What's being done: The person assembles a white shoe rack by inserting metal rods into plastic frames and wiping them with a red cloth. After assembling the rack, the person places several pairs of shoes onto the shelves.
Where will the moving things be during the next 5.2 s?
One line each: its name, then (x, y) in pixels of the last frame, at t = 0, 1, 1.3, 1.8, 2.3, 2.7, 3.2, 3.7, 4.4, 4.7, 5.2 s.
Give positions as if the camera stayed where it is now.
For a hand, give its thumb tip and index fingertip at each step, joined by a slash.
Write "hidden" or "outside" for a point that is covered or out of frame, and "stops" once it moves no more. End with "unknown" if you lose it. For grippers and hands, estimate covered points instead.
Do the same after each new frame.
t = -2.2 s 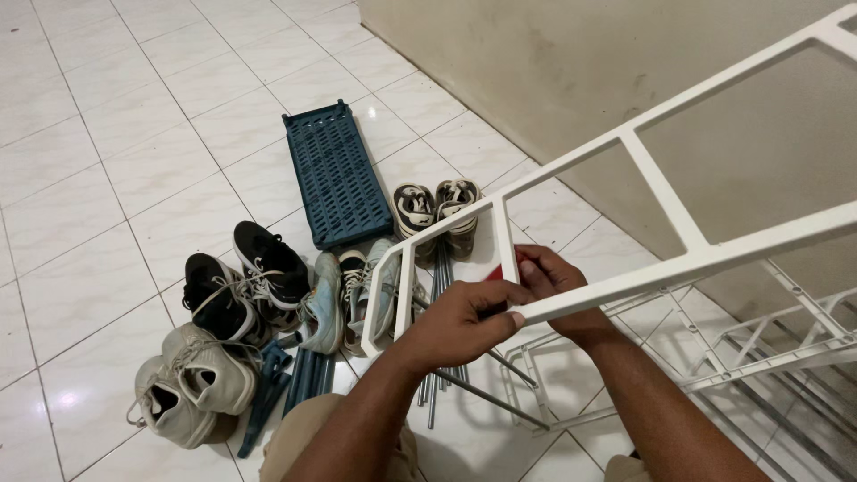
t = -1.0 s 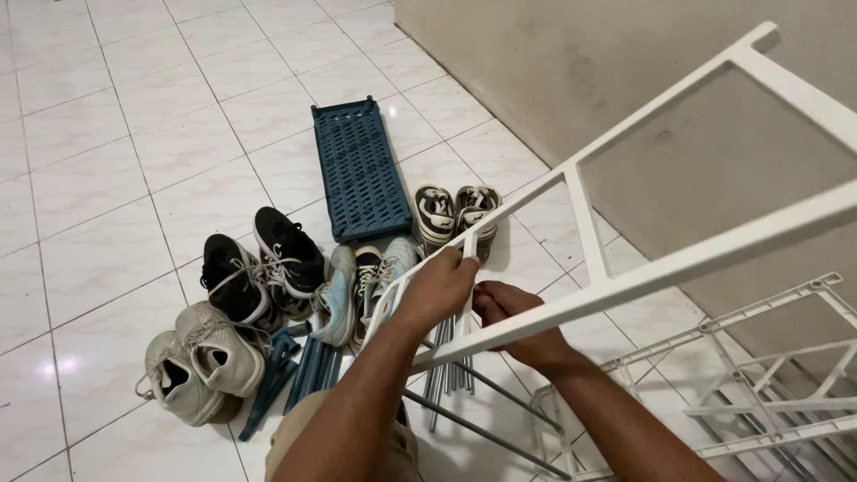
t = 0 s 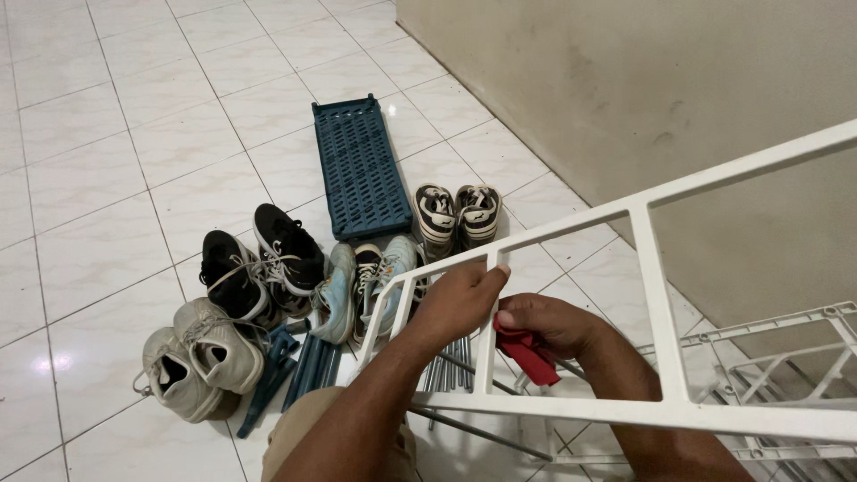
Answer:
white shoe rack frame: (653, 301) (639, 297) (619, 296) (637, 311) (627, 293) (623, 287) (641, 290) (646, 297) (635, 298) (641, 297) (619, 282)
red cloth: (525, 353) (517, 348) (507, 346) (514, 347) (507, 344) (507, 344) (504, 343) (519, 351) (508, 340) (504, 328) (490, 315)
gray metal rod: (569, 368) (563, 371) (562, 372) (560, 374) (554, 368) (548, 364) (541, 359) (553, 375) (546, 368) (548, 366) (564, 385)
left hand: (504, 267)/(493, 293) (496, 256)/(485, 294) (493, 255)/(483, 289) (500, 258)/(486, 294) (493, 255)/(481, 293) (492, 253)/(483, 289) (497, 252)/(487, 280) (499, 259)/(487, 295) (492, 247)/(477, 288) (497, 254)/(480, 296) (502, 276)/(484, 280)
right hand: (504, 312)/(505, 333) (491, 312)/(499, 335) (484, 307)/(478, 328) (492, 312)/(498, 332) (484, 307)/(483, 332) (483, 306)/(479, 331) (498, 313)/(484, 320) (492, 313)/(492, 337) (485, 320)/(484, 329) (499, 305)/(486, 313) (492, 295)/(479, 315)

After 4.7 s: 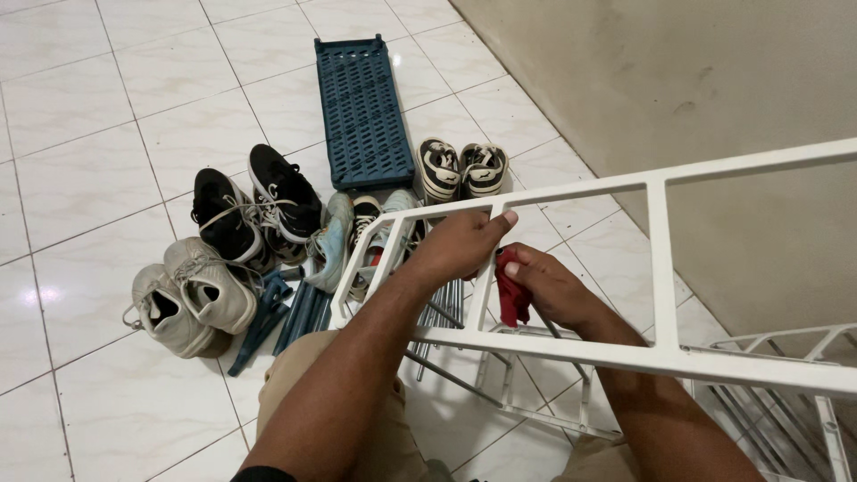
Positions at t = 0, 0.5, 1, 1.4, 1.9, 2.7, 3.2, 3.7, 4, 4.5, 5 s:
white shoe rack frame: (660, 268) (639, 251) (612, 229) (593, 213) (538, 158) (434, 140) (425, 129) outside outside (760, 231) (736, 230)
red cloth: (512, 291) (499, 276) (545, 256) (605, 283) (631, 288) (690, 265) (749, 258) (759, 259) (743, 260) (703, 270) (684, 270)
gray metal rod: (553, 331) (568, 350) (542, 308) (539, 304) (555, 279) (592, 239) (632, 251) (646, 268) (650, 278) (656, 285) (652, 313)
left hand: (513, 213)/(490, 256) (517, 236)/(496, 240) (493, 219)/(484, 233) (484, 210)/(485, 222) (453, 191)/(460, 207) (439, 187)/(450, 192) (442, 195)/(462, 218) (416, 202)/(453, 231) (440, 217)/(440, 239) (449, 230)/(439, 240) (439, 192)/(450, 200)
right hand: (509, 266)/(494, 274) (504, 255)/(488, 275) (567, 238)/(555, 226) (620, 251)/(604, 281) (663, 269)/(646, 265) (733, 275)/(713, 259) (817, 267)/(795, 255) (827, 262)/(812, 249) (812, 254)/(802, 243) (787, 245)/(772, 237) (720, 251)/(708, 242)

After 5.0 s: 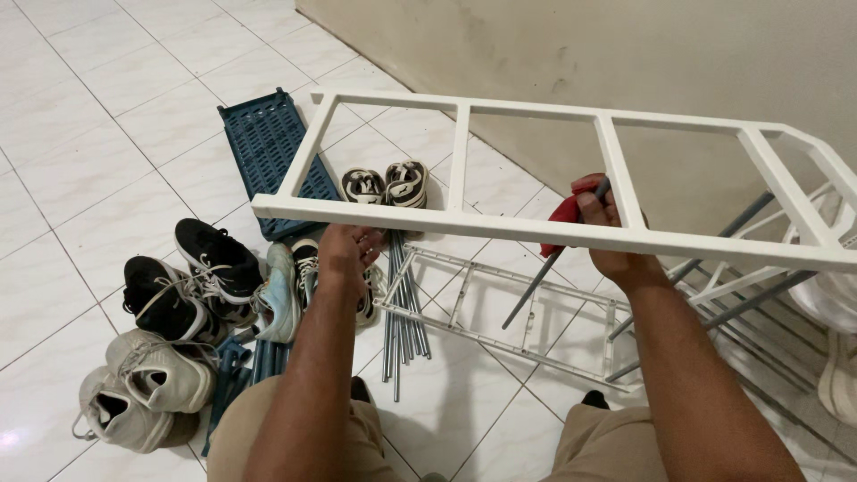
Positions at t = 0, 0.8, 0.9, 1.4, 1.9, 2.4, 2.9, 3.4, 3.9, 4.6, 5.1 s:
white shoe rack frame: (589, 174) (565, 193) (564, 194) (552, 168) (553, 151) (540, 187) (521, 167) (452, 131) (431, 127) (415, 136) (485, 168)
red cloth: (562, 218) (537, 221) (535, 221) (551, 244) (564, 230) (528, 234) (510, 262) (523, 276) (513, 279) (509, 281) (469, 235)
gray metal rod: (549, 262) (541, 270) (539, 270) (562, 287) (564, 183) (530, 221) (535, 264) (509, 259) (498, 247) (495, 247) (515, 263)
left hand: (348, 208)/(365, 213) (430, 207)/(462, 215) (430, 209)/(459, 216) (407, 200)/(438, 204) (423, 209)/(422, 248) (458, 257)/(441, 202) (433, 235)/(429, 207) (390, 217)/(384, 187) (385, 201)/(377, 184) (383, 207)/(375, 193) (427, 242)/(418, 213)
right hand: (581, 194)/(574, 190) (545, 211)/(539, 211) (544, 207)/(539, 210) (553, 203)/(541, 193) (566, 180)/(560, 169) (516, 205)/(506, 196) (495, 225)/(484, 230) (492, 233)/(493, 263) (477, 234)/(478, 255) (474, 237)/(477, 252) (496, 198)/(470, 203)

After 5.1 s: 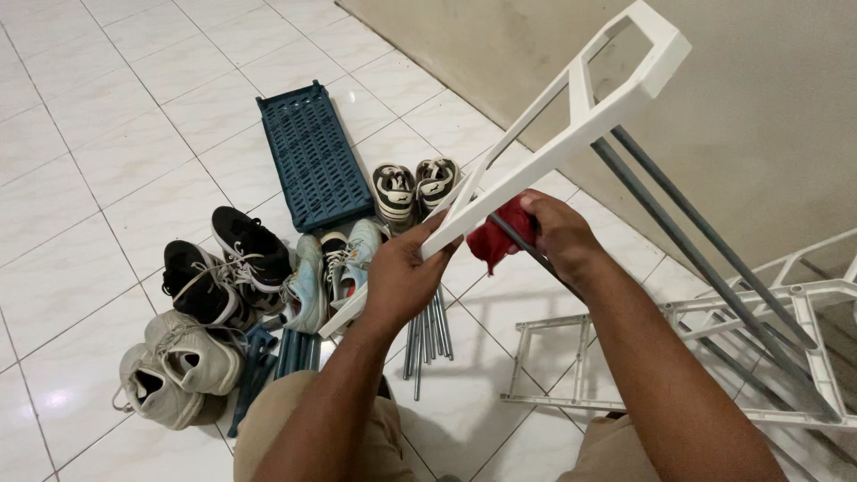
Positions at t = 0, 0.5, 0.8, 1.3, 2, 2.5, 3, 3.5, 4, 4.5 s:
white shoe rack frame: (522, 167) (522, 168) (529, 166) (535, 171) (510, 170) (517, 168) (512, 169) (508, 170) (507, 170) (501, 170)
red cloth: (499, 234) (500, 240) (509, 247) (500, 249) (492, 261) (496, 262) (481, 255) (478, 266) (462, 271) (520, 242)
gray metal rod: (546, 265) (551, 272) (561, 282) (556, 275) hidden hidden (557, 286) stops
left hand: (458, 240)/(450, 210) (458, 242)/(453, 216) (461, 248)/(455, 219) (465, 255)/(461, 216) (453, 246)/(450, 239) (474, 265)/(463, 259) (452, 250)/(450, 246) (444, 249)/(442, 244) (442, 255)/(445, 255) (454, 245)/(441, 256)
right hand: (530, 198)/(502, 202) (504, 231)/(494, 221) (506, 217)/(496, 238) (496, 214)/(489, 232) (479, 224)/(492, 233) (483, 210)/(474, 223) (501, 251)/(486, 232) (537, 256)/(525, 249) (482, 260)/(469, 238) (541, 192)/(531, 209)

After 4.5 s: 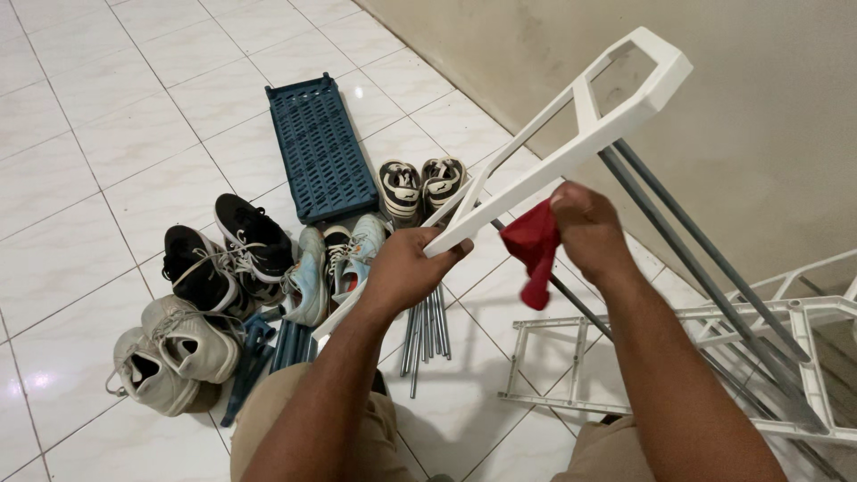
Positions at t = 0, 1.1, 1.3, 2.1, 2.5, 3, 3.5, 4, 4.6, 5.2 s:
white shoe rack frame: (520, 174) (520, 182) (510, 182) (517, 209) (508, 204) (504, 196) (494, 190) (504, 198) (501, 190) (503, 189)
red cloth: (533, 248) (521, 271) (514, 262) (509, 303) (497, 296) (473, 235) (488, 265) (502, 296) (471, 229) (460, 237)
gray metal rod: (569, 296) (570, 293) (563, 289) (562, 324) (567, 310) (575, 304) (577, 298) (567, 310) (582, 293) (579, 289)
left hand: (468, 247)/(453, 258) (475, 249)/(458, 262) (474, 250)/(460, 259) (452, 247)/(464, 250) (445, 241)/(457, 244) (442, 236)/(454, 241) (440, 235)/(451, 240) (444, 243)/(458, 243) (442, 237)/(455, 239) (442, 233)/(457, 238)
right hand: (557, 198)/(546, 215) (507, 241)/(508, 235) (496, 237)/(506, 256) (478, 254)/(469, 279) (469, 248)/(467, 280) (468, 258)/(473, 239) (469, 255)/(484, 253) (476, 252)/(466, 276) (477, 255)/(491, 257) (479, 250)/(483, 245)

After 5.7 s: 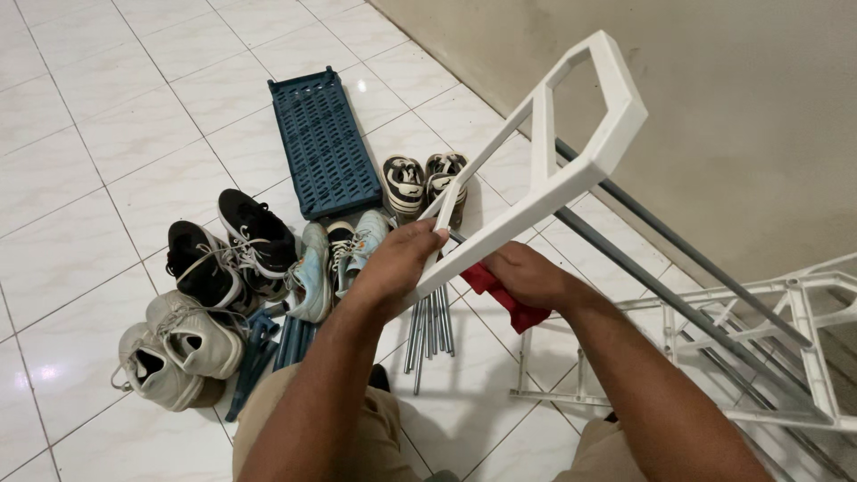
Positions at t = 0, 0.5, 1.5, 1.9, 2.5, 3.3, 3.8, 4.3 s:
white shoe rack frame: (509, 187) (507, 176) (501, 176) (463, 152) (422, 149) (432, 159) (424, 172) (433, 155)
red cloth: (503, 295) (469, 221) (494, 275) (489, 237) (505, 273) (445, 301) (422, 320) (419, 305)
gray metal rod: (569, 311) (585, 272) (575, 294) (595, 269) (506, 282) (455, 283) (433, 291) (423, 298)
left hand: (444, 232)/(455, 231) (445, 229)/(461, 229) (437, 224)/(451, 230) (411, 211)/(425, 213) (391, 191)/(410, 199) (396, 192)/(413, 203) (391, 190)/(407, 199) (392, 190)/(406, 203)
right hand: (478, 249)/(470, 270) (489, 240)/(496, 243) (489, 253)/(485, 257) (493, 242)/(516, 249) (515, 273)/(525, 254) (464, 320)/(449, 301) (430, 337)/(421, 328) (428, 333)/(419, 326)

